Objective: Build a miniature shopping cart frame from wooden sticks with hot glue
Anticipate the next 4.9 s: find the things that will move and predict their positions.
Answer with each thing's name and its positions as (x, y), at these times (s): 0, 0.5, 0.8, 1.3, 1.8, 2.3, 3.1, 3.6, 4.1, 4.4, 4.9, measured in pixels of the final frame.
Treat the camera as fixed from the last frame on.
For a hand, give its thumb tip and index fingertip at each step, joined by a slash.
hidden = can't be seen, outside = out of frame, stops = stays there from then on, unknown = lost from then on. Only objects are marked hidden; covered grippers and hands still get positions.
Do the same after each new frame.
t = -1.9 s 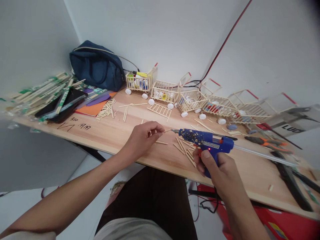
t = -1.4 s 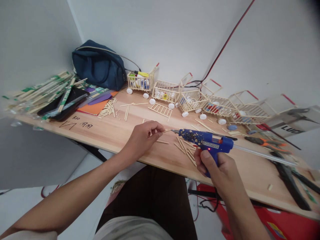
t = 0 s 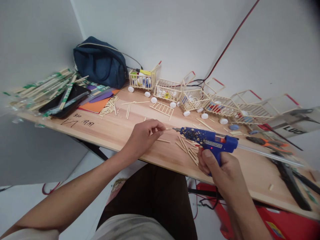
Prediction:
blue hot glue gun: (210, 141) (209, 141) (208, 140) (208, 140) (205, 140) (207, 140) (205, 139) (204, 139) (206, 139) (205, 139) (202, 142)
right hand: (201, 151)/(203, 165) (201, 150)/(202, 164) (201, 150)/(201, 163) (200, 149)/(202, 164) (197, 149)/(201, 163) (198, 150)/(201, 164) (197, 149)/(202, 164) (196, 150)/(200, 162) (196, 149)/(200, 162) (197, 149)/(198, 160) (193, 151)/(193, 156)

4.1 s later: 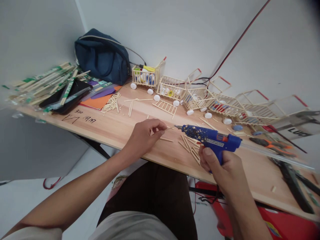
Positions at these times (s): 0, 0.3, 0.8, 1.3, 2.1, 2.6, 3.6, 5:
blue hot glue gun: (214, 139) (214, 139) (210, 143) (197, 142) (254, 158) (255, 161) (258, 163) (258, 163)
short wooden stick: (167, 128) (166, 127) (167, 127) (168, 128) (173, 127) (173, 128) (180, 110) (182, 130)
left hand: (162, 132)/(165, 132) (162, 131)/(165, 132) (164, 131)/(165, 130) (169, 130)/(168, 129) (177, 130)/(170, 128) (177, 129)/(172, 128) (184, 112)/(179, 111) (168, 126)/(167, 128)
right hand: (201, 149)/(205, 162) (202, 149)/(203, 160) (198, 152)/(197, 156) (197, 150)/(194, 135) (255, 165)/(256, 155) (257, 170)/(254, 160) (179, 114)/(183, 114) (181, 129)/(182, 133)

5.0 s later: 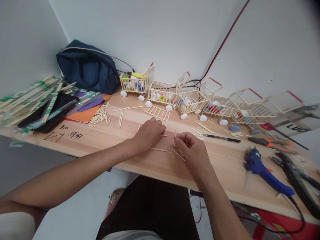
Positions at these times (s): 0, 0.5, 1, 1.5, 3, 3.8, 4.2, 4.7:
short wooden stick: (175, 139) (169, 138) (166, 135) stops
long wooden stick: (162, 135) (162, 129) stops
left hand: (161, 134)/(161, 136) (157, 130)/(163, 132) (156, 127)/(163, 128) (156, 127)/(163, 127) (158, 127)/(164, 129) stops
right hand: (174, 138)/(176, 141) (169, 137)/(170, 142) (167, 135)/(168, 139) stops

